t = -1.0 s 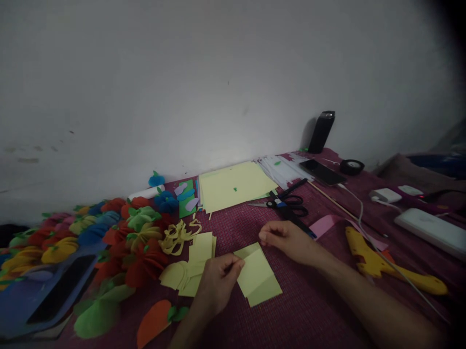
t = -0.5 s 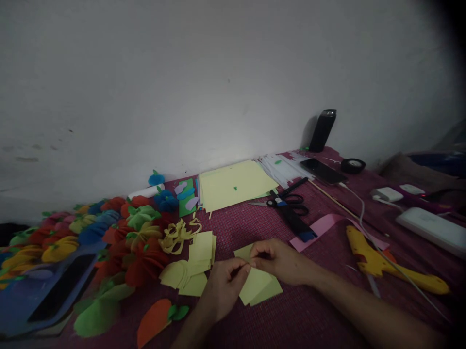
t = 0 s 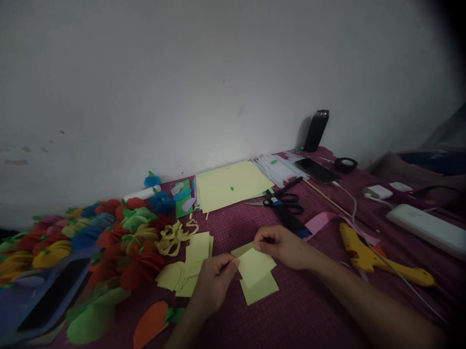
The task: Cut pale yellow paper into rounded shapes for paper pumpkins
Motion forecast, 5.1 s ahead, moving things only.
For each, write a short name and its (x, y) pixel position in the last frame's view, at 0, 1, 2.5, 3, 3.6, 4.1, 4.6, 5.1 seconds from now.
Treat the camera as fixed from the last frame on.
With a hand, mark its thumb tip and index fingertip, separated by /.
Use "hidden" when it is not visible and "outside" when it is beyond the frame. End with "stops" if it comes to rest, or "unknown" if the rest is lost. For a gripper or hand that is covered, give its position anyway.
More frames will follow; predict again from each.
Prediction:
folded pale yellow paper: (256, 267) (253, 279) (256, 269) (254, 274) (254, 272) (257, 282) (256, 279) (244, 277)
left hand: (238, 260)/(238, 279) (244, 264)/(243, 280) (236, 260)/(237, 276) (239, 262)/(243, 273) (236, 264)/(241, 274) (243, 271)/(249, 276) (244, 265)/(245, 264) (234, 262)/(237, 271)
right hand: (256, 245)/(258, 252) (249, 259)/(248, 264) (257, 247)/(259, 254) (253, 255)/(257, 263) (260, 245)/(266, 252) (247, 268)/(253, 276) (249, 261)/(257, 269) (259, 248)/(265, 255)

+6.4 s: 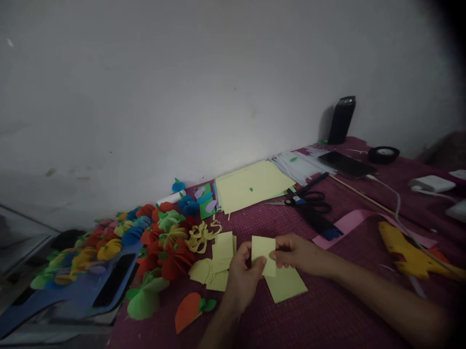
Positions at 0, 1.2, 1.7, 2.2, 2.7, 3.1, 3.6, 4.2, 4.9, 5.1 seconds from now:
folded pale yellow paper: (264, 255) (224, 244) stops
pale yellow paper piece: (285, 281) (285, 281) (283, 273) (267, 255) (264, 248) (270, 258) (270, 262) (271, 261) (264, 249) (261, 245)
left hand: (265, 256)/(264, 248) (248, 251)/(251, 241) (264, 263)/(260, 240) (261, 254)/(265, 252) (256, 249)/(260, 242) (257, 253)/(261, 245) (256, 255)/(256, 255) (256, 260)/(255, 257) (260, 252)/(263, 253) (257, 249)/(260, 251)
right hand: (271, 256)/(275, 263) (280, 248)/(273, 243) (280, 244)/(280, 247) (278, 227)/(278, 230) (271, 242)/(274, 249) (273, 247)/(267, 250) (278, 250)/(271, 255) (280, 250)/(274, 257) (278, 241)/(271, 238) (272, 243)/(271, 245)

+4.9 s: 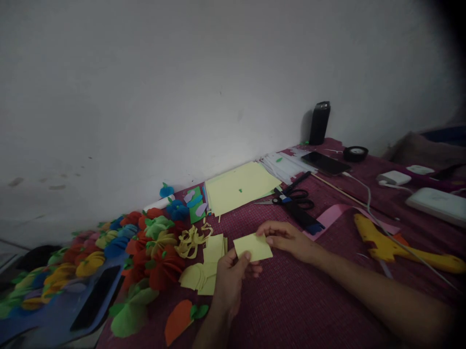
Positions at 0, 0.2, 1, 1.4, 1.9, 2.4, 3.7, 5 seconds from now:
pale yellow paper piece: (253, 248) (250, 244) (246, 257) (248, 259) (264, 270) (249, 260) (261, 265) (265, 266)
left hand: (249, 251)/(253, 253) (246, 249)/(250, 250) (246, 251)/(248, 249) (242, 250)/(247, 248) (257, 258)/(262, 266) (241, 250)/(245, 251) (249, 252)/(252, 259) (250, 255)/(253, 263)
right hand: (266, 239)/(259, 237) (261, 242)/(260, 244) (260, 257)/(267, 268) (260, 256)/(265, 263) (264, 257)/(262, 260) (267, 243)/(269, 249) (264, 250)/(265, 256) (261, 252)/(264, 257)

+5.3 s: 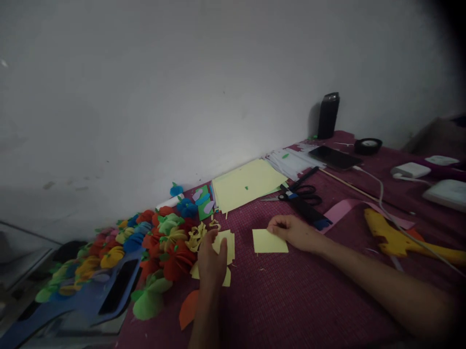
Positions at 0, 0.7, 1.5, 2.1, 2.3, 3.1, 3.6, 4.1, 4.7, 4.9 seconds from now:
pale yellow paper piece: (269, 241) (264, 241) (272, 268) (259, 250) (260, 253) (231, 240) (232, 241) (231, 240) stops
lilac rounded paper template: (208, 207) (208, 207) (208, 207) (208, 207) (208, 207) (208, 207) (208, 207) (207, 211) (218, 192) (227, 194)
left hand: (225, 239)/(220, 231) (233, 247)/(222, 234) (264, 264)/(268, 272) (254, 250)/(259, 252) (258, 252)/(261, 253) (224, 239)/(236, 244) (223, 239)/(236, 244) (223, 237)/(235, 240) (223, 236)/(232, 247) (224, 236)/(232, 249)
right hand: (269, 230)/(271, 237) (268, 231)/(265, 232) (263, 248)/(259, 242) (261, 245)/(257, 236) (259, 245)/(257, 240) (217, 209)/(209, 207) unknown

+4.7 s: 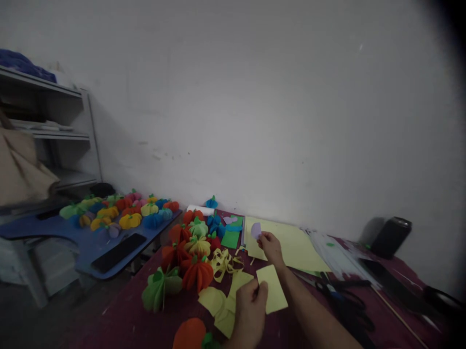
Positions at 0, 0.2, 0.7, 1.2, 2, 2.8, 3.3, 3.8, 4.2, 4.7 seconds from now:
pale yellow paper piece: (272, 289) (269, 287) (272, 288) (269, 285) (282, 300) (283, 301) (284, 304) stops
lilac rounded paper template: (256, 231) (269, 240) (284, 279) (272, 285) (281, 302) (278, 306) stops
left hand: (266, 281)/(267, 299) (265, 281)/(264, 302) (272, 287)/(272, 303) (276, 294)/(274, 309) (279, 299)/(283, 303) (276, 296)/(283, 300) (277, 298)/(282, 301) (279, 300)/(286, 300) (277, 301)/(281, 299) (278, 301)/(284, 303)
right hand: (261, 234)/(258, 234) (277, 245)/(275, 245) (296, 288)/(291, 285) (283, 316)/(274, 307) (294, 298)/(291, 304) (291, 302)/(290, 308) stops

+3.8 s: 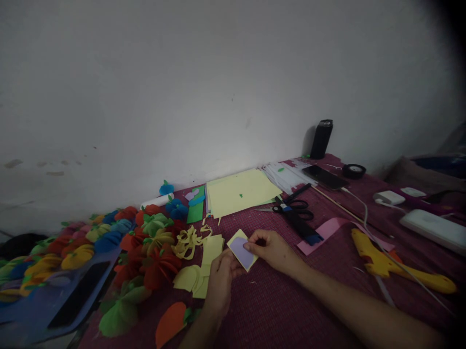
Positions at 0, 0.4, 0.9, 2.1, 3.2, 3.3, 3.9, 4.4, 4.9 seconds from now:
pale yellow paper piece: (242, 249) (243, 250) (242, 250) (242, 249) (240, 242) (239, 242) (239, 248) (240, 249) (243, 259)
lilac rounded paper template: (242, 252) (242, 252) (242, 252) (242, 252) (238, 246) (238, 245) (238, 251) (239, 251) (244, 263)
left hand: (234, 251)/(243, 245) (234, 252)/(241, 245) (235, 252)/(243, 247) (239, 251)/(245, 246) (235, 247)/(242, 247) (236, 247)/(243, 248) (237, 251)/(238, 248) (238, 252)/(240, 249) (246, 262)/(248, 262)
right hand: (247, 245)/(250, 248) (247, 246)/(249, 249) (247, 246)/(250, 249) (247, 246)/(250, 249) (242, 259)/(240, 245) (243, 258)/(240, 244) (243, 263)/(242, 250) (245, 253)/(244, 240) (252, 265)/(246, 249)

